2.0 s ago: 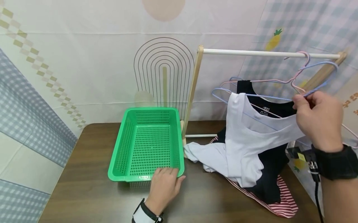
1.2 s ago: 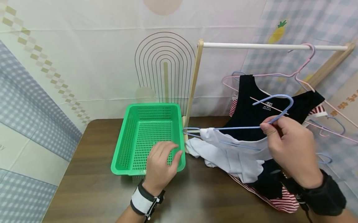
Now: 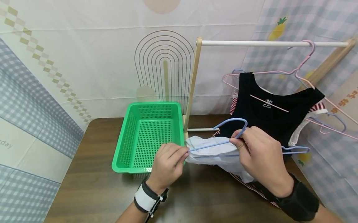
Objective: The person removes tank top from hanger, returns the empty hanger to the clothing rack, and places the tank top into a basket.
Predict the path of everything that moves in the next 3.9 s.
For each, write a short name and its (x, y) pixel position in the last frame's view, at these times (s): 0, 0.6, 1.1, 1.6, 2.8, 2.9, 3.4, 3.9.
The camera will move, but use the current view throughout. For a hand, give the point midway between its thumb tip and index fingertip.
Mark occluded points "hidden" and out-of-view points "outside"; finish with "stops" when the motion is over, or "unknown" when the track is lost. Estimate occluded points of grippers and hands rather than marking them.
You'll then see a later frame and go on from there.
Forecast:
white tank top: (217, 154) (220, 154) (223, 154) (224, 155) (222, 160) (222, 160) (220, 163) (219, 163)
blue wire hanger: (232, 144) (237, 141) (243, 140) (243, 135) (257, 109) (259, 105) (257, 107) (254, 108)
left hand: (190, 151) (182, 150) (177, 148) (177, 152) (186, 160) stops
right hand: (234, 138) (240, 135) (246, 133) (248, 129) (274, 109) (276, 108) (276, 105) (266, 100)

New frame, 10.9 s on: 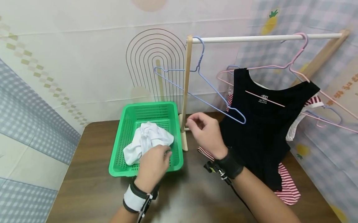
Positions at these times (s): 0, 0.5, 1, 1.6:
left hand: (172, 151) (180, 159) (183, 165) (183, 167)
right hand: (189, 121) (240, 104) (280, 80) (293, 64)

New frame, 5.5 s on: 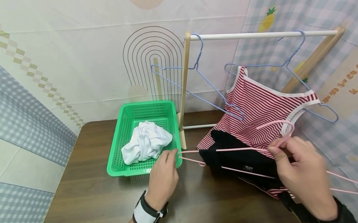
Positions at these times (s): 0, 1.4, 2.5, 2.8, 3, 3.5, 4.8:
black tank top: (243, 161) (239, 162) (243, 161) (243, 162) (241, 162) (237, 174) hidden
pink plastic hanger: (268, 158) (267, 160) (276, 157) (282, 153) (277, 147) (275, 129) hidden
left hand: (177, 155) (196, 165) (187, 166) (183, 164) (190, 169) (196, 177) unknown
right hand: (270, 146) (272, 154) (284, 146) (292, 141) (290, 138) (303, 127) unknown

